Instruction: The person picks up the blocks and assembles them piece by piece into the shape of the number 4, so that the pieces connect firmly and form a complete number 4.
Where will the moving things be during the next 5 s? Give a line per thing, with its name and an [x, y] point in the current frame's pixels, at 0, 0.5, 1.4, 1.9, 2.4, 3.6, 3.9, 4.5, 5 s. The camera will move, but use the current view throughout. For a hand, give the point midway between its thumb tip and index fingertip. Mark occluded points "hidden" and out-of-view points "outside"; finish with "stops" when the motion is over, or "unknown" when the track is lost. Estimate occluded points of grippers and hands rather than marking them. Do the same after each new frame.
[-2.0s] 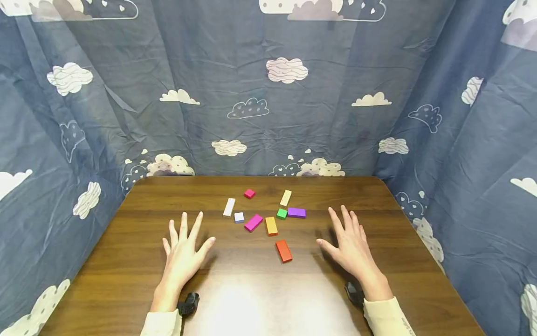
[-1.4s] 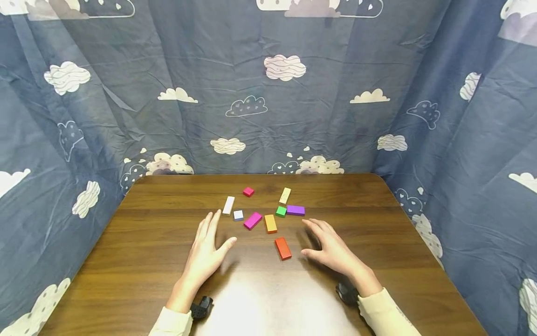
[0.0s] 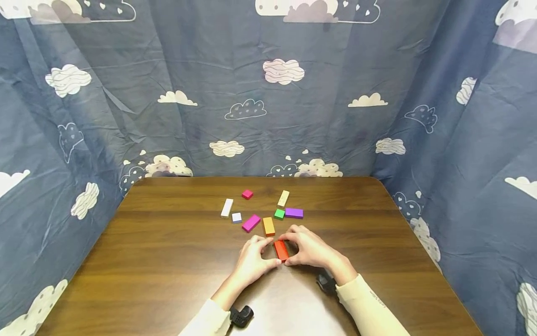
red rectangular block: [281, 250] [281, 252] [274, 251] [268, 254] stops
left hand: [285, 248] [285, 252] [279, 252] [273, 254] [271, 255] [272, 253] stops
right hand: [290, 251] [289, 253] [282, 253] [276, 255] [275, 255] [279, 246] [279, 233] [276, 225] [276, 227]

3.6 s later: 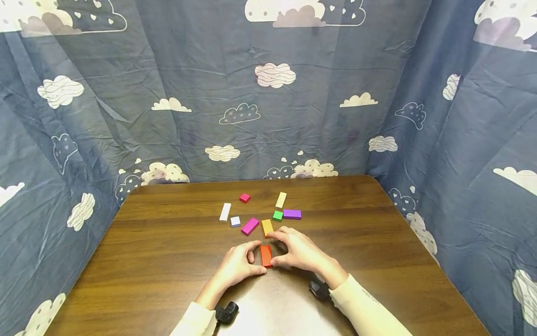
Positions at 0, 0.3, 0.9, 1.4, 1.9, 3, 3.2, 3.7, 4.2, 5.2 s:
right hand: [277, 247] [277, 234] [274, 227] [274, 228] [275, 228] [274, 228] [274, 228] [273, 230] [272, 233] [270, 235]

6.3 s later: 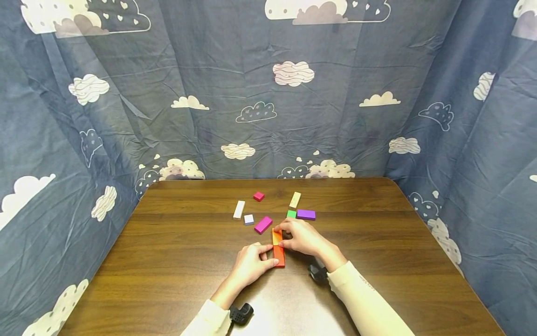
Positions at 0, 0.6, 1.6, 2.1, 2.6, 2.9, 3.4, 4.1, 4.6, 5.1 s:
right hand: [285, 236] [285, 236] [293, 220] stops

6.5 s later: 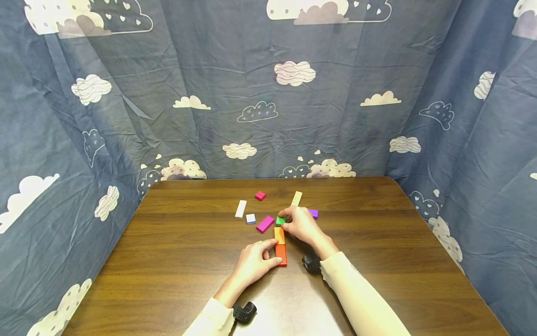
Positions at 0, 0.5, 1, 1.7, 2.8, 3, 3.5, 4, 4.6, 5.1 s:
right hand: [289, 220] [287, 221] [285, 222] [285, 221] [284, 221] [284, 221] [287, 216] [296, 211] [307, 209] [312, 211]

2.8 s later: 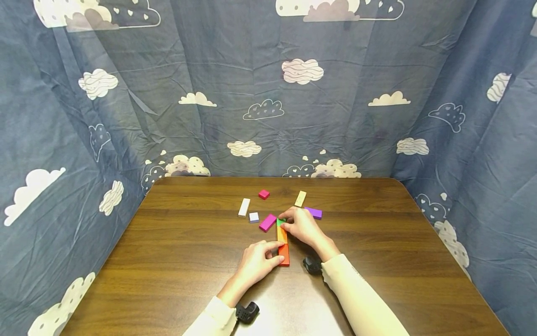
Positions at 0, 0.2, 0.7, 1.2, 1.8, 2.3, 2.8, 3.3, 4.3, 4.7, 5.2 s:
purple rectangular block: [314, 213] [314, 213] [314, 213] [314, 213] [311, 211] [312, 212] [311, 213] [311, 213] [308, 215] [303, 217] [299, 218]
right hand: [288, 221] [288, 220] [291, 216] [301, 211] [312, 209] [317, 211] [317, 213] [319, 214] [316, 215] [310, 216] [306, 218]

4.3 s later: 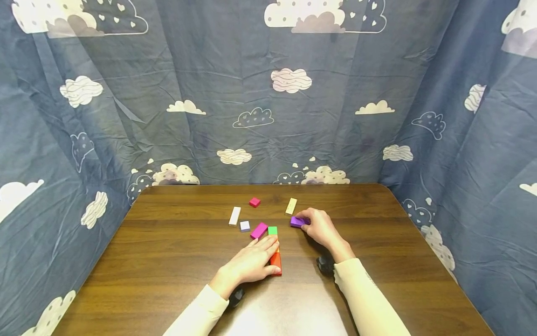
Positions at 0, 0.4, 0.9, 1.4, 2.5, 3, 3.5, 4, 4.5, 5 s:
purple rectangular block: [300, 222] [294, 224] [290, 225] [287, 228] stops
right hand: [307, 221] [301, 222] [297, 224] [294, 227] [293, 229] [293, 229] [294, 225] [297, 218] [299, 207] [298, 199]

